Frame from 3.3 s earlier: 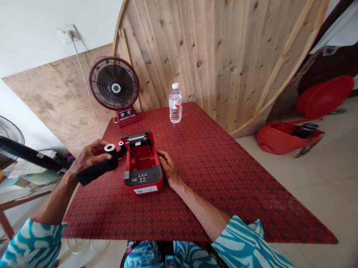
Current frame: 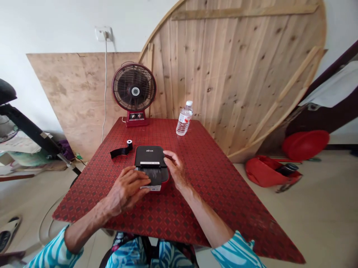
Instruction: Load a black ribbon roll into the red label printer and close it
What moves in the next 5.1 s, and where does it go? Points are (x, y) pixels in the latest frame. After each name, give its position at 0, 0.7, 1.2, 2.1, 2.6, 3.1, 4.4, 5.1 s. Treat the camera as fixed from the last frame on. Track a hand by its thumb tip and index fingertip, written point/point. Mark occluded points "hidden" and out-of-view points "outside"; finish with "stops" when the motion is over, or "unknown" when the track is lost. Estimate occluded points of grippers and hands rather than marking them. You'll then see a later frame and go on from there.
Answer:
left hand: (145, 186)/(150, 181) (137, 175)/(142, 166) (138, 167)/(137, 156) (137, 168)/(139, 156) (138, 168)/(141, 160) (137, 168)/(139, 158) (151, 158)/(151, 155) (150, 161)/(154, 159)

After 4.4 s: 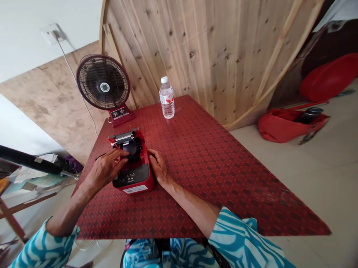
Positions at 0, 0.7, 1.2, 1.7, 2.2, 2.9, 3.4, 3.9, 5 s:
black ribbon roll: (131, 150) (135, 157) (135, 155) (82, 153) (96, 143) (105, 144) hidden hidden (104, 149)
black ribbon roll: (114, 149) (114, 149) (114, 149) (114, 149) (114, 149) (114, 149) (114, 148) (97, 152) (108, 166)
left hand: (126, 160)/(129, 156) (134, 160)/(139, 157) (132, 160)/(136, 153) (85, 158)/(81, 148) (98, 144)/(95, 140) (111, 144)/(112, 138) (114, 147)/(116, 146) (94, 155)/(97, 152) (110, 164)/(116, 155)

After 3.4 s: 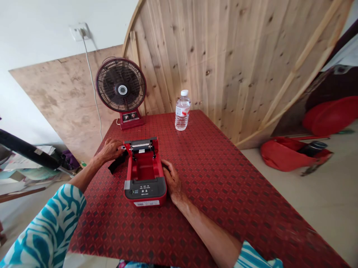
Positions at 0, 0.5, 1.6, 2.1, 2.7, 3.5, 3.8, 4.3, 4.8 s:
black ribbon roll: (124, 151) (111, 155) (123, 174) (108, 175) (121, 183) (122, 198) (126, 207) (134, 181) (146, 170)
left hand: (123, 150)/(125, 149) (107, 157)/(108, 154) (125, 170)/(128, 160) (107, 168)/(114, 166) (120, 178)/(127, 164) (123, 189)/(132, 180) (127, 193)/(137, 187) (133, 184)/(137, 171) (147, 172)/(152, 165)

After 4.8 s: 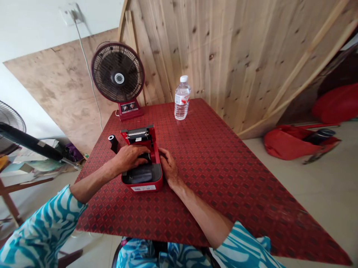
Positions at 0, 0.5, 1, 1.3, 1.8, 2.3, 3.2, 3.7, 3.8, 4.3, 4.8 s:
black ribbon roll: (143, 157) (144, 158) (143, 160) (144, 160) (142, 162) (140, 164) (139, 165) hidden hidden hidden hidden
left hand: (145, 160)/(150, 154) (145, 159)/(149, 159) (138, 175)/(142, 167) (138, 170)/(141, 168) (137, 189)/(142, 189) (136, 190)/(143, 189) (137, 192)/(143, 189) (137, 192)/(144, 189) (137, 194)/(144, 190) (126, 179)/(129, 165) (121, 168)/(126, 158)
right hand: (161, 156)/(157, 149) (161, 156)/(157, 149) (161, 156)/(157, 149) (161, 156)/(157, 149) (161, 156)/(157, 149) (161, 157)/(157, 151) (161, 140)/(160, 133) (160, 151)/(155, 154) (159, 156)/(156, 154) (158, 159)/(155, 148) (161, 156)/(160, 147)

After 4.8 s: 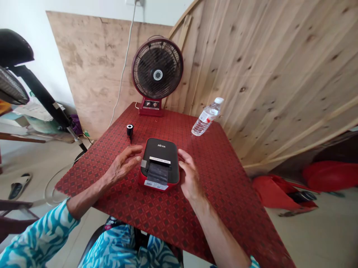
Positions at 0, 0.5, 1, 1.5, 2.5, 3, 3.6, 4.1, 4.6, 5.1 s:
black ribbon roll: hidden hidden (159, 158) (159, 158) (158, 158) (157, 154) (140, 153) (130, 150) stops
left hand: (140, 158)/(145, 150) (144, 163)/(150, 144) (145, 164)/(151, 144) (143, 163)/(150, 144) (156, 159)/(161, 159) (158, 159)/(158, 149) (147, 152)/(148, 145) (135, 153)/(132, 145) (127, 130)/(123, 129) (129, 130)/(128, 124)

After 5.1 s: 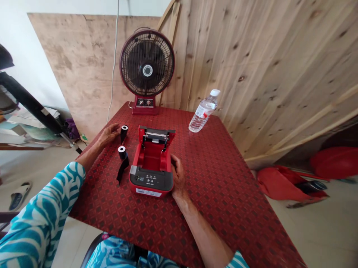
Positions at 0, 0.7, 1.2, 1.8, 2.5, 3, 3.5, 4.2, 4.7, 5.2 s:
black ribbon roll: (124, 132) (132, 136) (123, 126) (154, 158) (152, 158) (151, 162) (155, 164) stops
left hand: (122, 132)/(121, 126) (132, 137)/(135, 133) (120, 125)/(124, 121) (154, 160)/(159, 151) (150, 158)/(155, 153) (151, 160)/(156, 159) (153, 169)/(155, 170) (154, 165)/(154, 166) (150, 176)/(152, 176) (149, 174)/(153, 173)

